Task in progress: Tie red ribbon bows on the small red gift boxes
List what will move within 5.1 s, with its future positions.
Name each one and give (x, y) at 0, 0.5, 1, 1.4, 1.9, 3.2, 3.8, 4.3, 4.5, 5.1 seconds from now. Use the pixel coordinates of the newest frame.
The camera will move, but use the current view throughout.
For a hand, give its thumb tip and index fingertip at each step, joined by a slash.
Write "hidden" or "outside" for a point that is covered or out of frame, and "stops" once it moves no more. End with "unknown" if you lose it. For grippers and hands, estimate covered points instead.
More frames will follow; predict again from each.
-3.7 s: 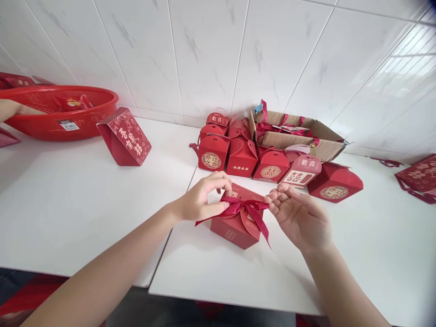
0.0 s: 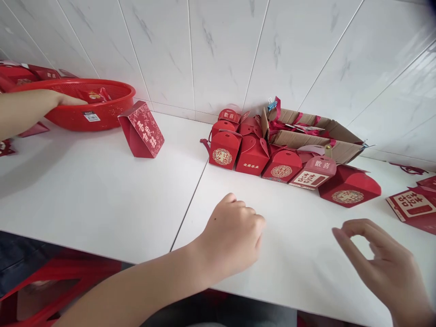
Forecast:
left hand: (246, 230)/(244, 242) (240, 221)/(247, 234) unknown
right hand: (335, 235)/(347, 241) outside/(329, 319) (284, 202)/(258, 209) (271, 219)/(275, 203) (262, 222)/(276, 219) (269, 213)/(275, 210) (273, 210)/(277, 210) (268, 216)/(277, 219) (265, 218)/(277, 221) (254, 231)/(270, 226)

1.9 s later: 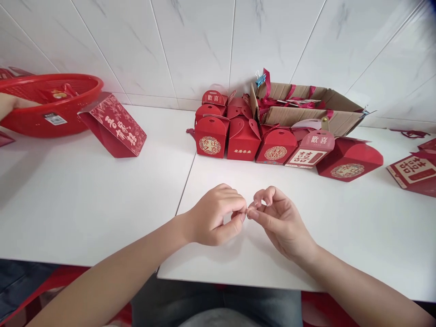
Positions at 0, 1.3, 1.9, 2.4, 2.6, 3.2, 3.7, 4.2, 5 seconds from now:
left hand: (241, 216)/(236, 225) (240, 194)/(234, 211) (251, 213)/(248, 216) (248, 208)/(245, 221) (249, 212)/(247, 226) (239, 219)/(228, 224) (237, 209)/(223, 215) (235, 194)/(225, 206) (241, 197)/(228, 211)
right hand: (253, 213)/(269, 208) (261, 202)/(267, 198) (265, 198)/(270, 198) (259, 207)/(271, 207) (256, 209)/(271, 210) (247, 223)/(264, 215) (248, 214)/(251, 207) (259, 203)/(255, 194) (256, 221)/(276, 229)

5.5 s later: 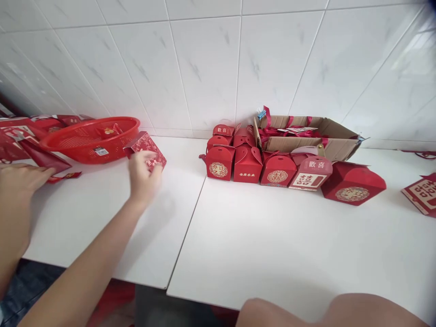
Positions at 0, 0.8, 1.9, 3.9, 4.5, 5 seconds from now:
red floral tapered gift box: (148, 153) (154, 161) (236, 194) (228, 186) (229, 187) (229, 191)
left hand: (162, 164)/(157, 157) (155, 165)/(145, 161) (231, 185)/(230, 182) (224, 195)/(228, 189) (222, 195)/(229, 190) (223, 194)/(228, 195)

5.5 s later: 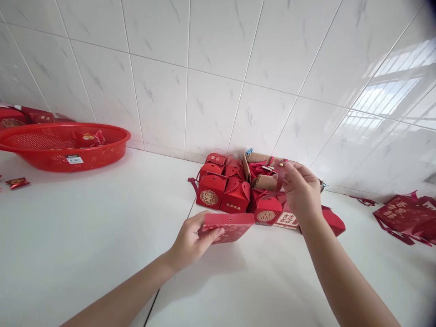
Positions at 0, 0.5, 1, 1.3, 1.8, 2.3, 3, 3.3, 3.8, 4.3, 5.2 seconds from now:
red floral tapered gift box: (227, 227) (226, 227) (228, 220) (239, 220) hidden hidden hidden hidden hidden (233, 219) (233, 229)
red strap with gold stud: (280, 175) (260, 225) (273, 222) (283, 235) (285, 239) (267, 213) (271, 215) (266, 219) (256, 229) (254, 216) (237, 211)
left hand: (220, 228)/(223, 227) (222, 227)/(223, 224) (226, 210)/(222, 203) (230, 185)/(225, 176) (269, 224)/(279, 236) (266, 212)/(253, 220) (255, 212)/(261, 225) (257, 209)/(261, 222) (247, 217)/(246, 233) (229, 212)/(228, 193) (227, 210)/(227, 215)
right hand: (286, 166)/(284, 166) (261, 218)/(260, 201) (270, 216)/(273, 206) (283, 229)/(296, 220) (284, 230)/(297, 221) (265, 221)/(271, 212) (271, 220)/(272, 219) (269, 218)/(270, 220) (263, 230)/(262, 218) (255, 218)/(254, 218) (245, 216)/(241, 216)

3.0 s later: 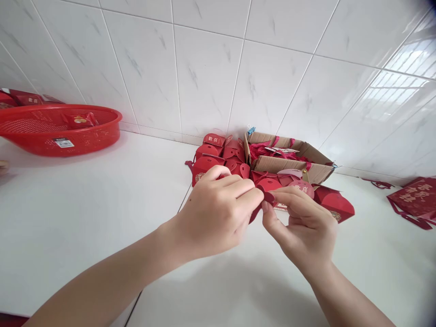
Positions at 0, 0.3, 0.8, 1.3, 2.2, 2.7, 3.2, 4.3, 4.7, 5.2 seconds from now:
red floral tapered gift box: hidden hidden hidden (222, 205) (222, 215) (221, 216) (227, 214) (232, 223) (236, 224) (239, 227)
red strap with gold stud: (263, 202) (258, 206) (244, 217) (246, 201) (229, 196) (228, 193) (235, 192) (238, 202) (238, 205) (244, 202)
left hand: (244, 198)/(251, 212) (247, 194)/(251, 208) (234, 204)/(233, 220) (219, 196)/(219, 176) (218, 194)/(218, 199) (217, 197)/(215, 201) (214, 196)/(215, 193) (235, 194)/(249, 196) (243, 202)/(253, 201) (235, 209)/(251, 204)
right hand: (264, 207)/(264, 205) (261, 205)/(262, 207) (253, 217)/(252, 205) (247, 203)/(246, 203) (238, 201)/(234, 201) (236, 198)/(240, 190) (237, 197)/(243, 200) (246, 221)/(248, 224) (248, 221)/(253, 223) (251, 211)/(254, 201)

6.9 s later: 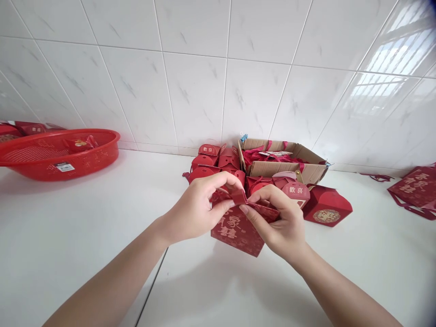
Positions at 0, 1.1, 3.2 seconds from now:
red floral tapered gift box: (240, 227) (240, 228) (374, 205)
left hand: (232, 201)/(243, 195) (229, 201)/(234, 189) (208, 179)/(207, 162)
right hand: (248, 207)/(251, 206) (241, 210)/(246, 196) (291, 168)/(286, 163)

